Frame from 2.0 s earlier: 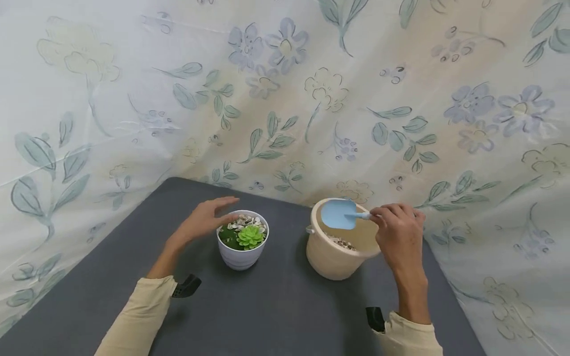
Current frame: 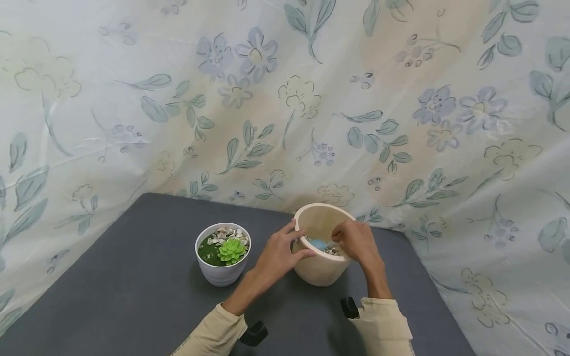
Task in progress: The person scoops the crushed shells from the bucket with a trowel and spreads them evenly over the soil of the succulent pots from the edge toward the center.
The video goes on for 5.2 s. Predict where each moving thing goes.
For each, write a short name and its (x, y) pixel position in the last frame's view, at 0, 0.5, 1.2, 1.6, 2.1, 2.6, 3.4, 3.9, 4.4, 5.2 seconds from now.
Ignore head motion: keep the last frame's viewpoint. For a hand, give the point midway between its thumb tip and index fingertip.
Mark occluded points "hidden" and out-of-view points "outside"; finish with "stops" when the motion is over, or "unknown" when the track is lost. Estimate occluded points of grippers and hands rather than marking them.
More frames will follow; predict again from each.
light blue trowel: (322, 244) (330, 233) (335, 224) (320, 222) (299, 222) (280, 219) (246, 223) (232, 221) (248, 215) (337, 241)
left hand: (313, 243) (311, 242) (301, 233) (286, 229) (266, 229) (248, 226) (222, 234) (218, 244) (222, 239) (313, 236)
right hand: (335, 238) (352, 230) (361, 224) (346, 220) (325, 221) (305, 217) (268, 217) (253, 213) (275, 210) (356, 232)

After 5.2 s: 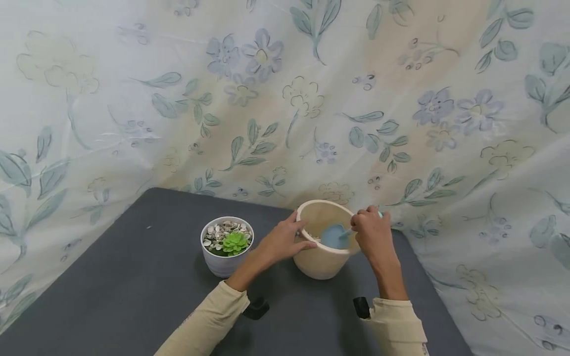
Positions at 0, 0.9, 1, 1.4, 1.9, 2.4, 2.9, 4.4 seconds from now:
light blue trowel: (338, 236) (328, 242) (326, 241) (332, 230) (338, 226) (329, 223) (313, 225) (246, 230)
left hand: (315, 231) (313, 232) (314, 232) (314, 233) (308, 230) (292, 226) (274, 228) (217, 245)
right hand: (356, 227) (339, 237) (340, 234) (358, 226) (365, 223) (358, 219) (340, 219) (269, 221)

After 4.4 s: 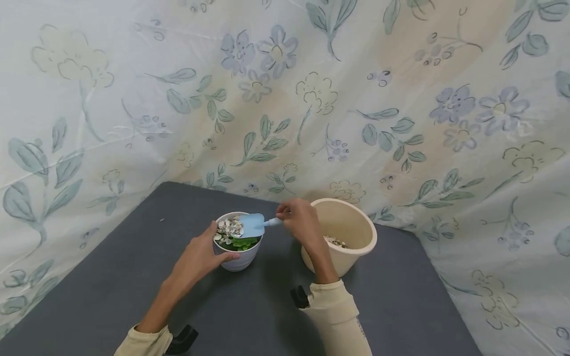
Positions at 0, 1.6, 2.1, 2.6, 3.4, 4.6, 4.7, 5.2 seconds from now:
light blue trowel: (255, 224) (351, 215) (355, 230) (341, 243) (342, 230) (343, 218) (341, 218) (322, 219)
right hand: (278, 216) (382, 216) (373, 223) (355, 237) (368, 224) (372, 215) (369, 216) (351, 215)

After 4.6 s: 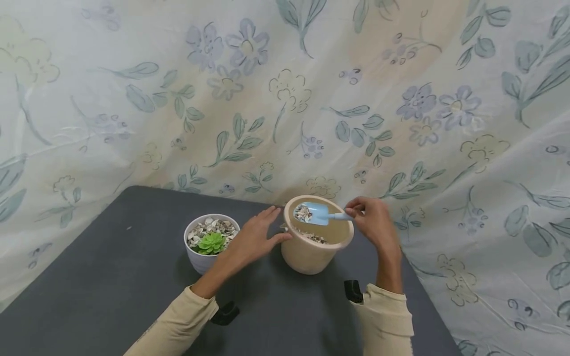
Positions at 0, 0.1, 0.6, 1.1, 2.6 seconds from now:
light blue trowel: (321, 215) (319, 214) (301, 216) (285, 214) (217, 222)
left hand: (286, 223) (283, 223) (267, 223) (250, 219) (199, 240)
right hand: (348, 210) (345, 211) (329, 211) (312, 208) (239, 209)

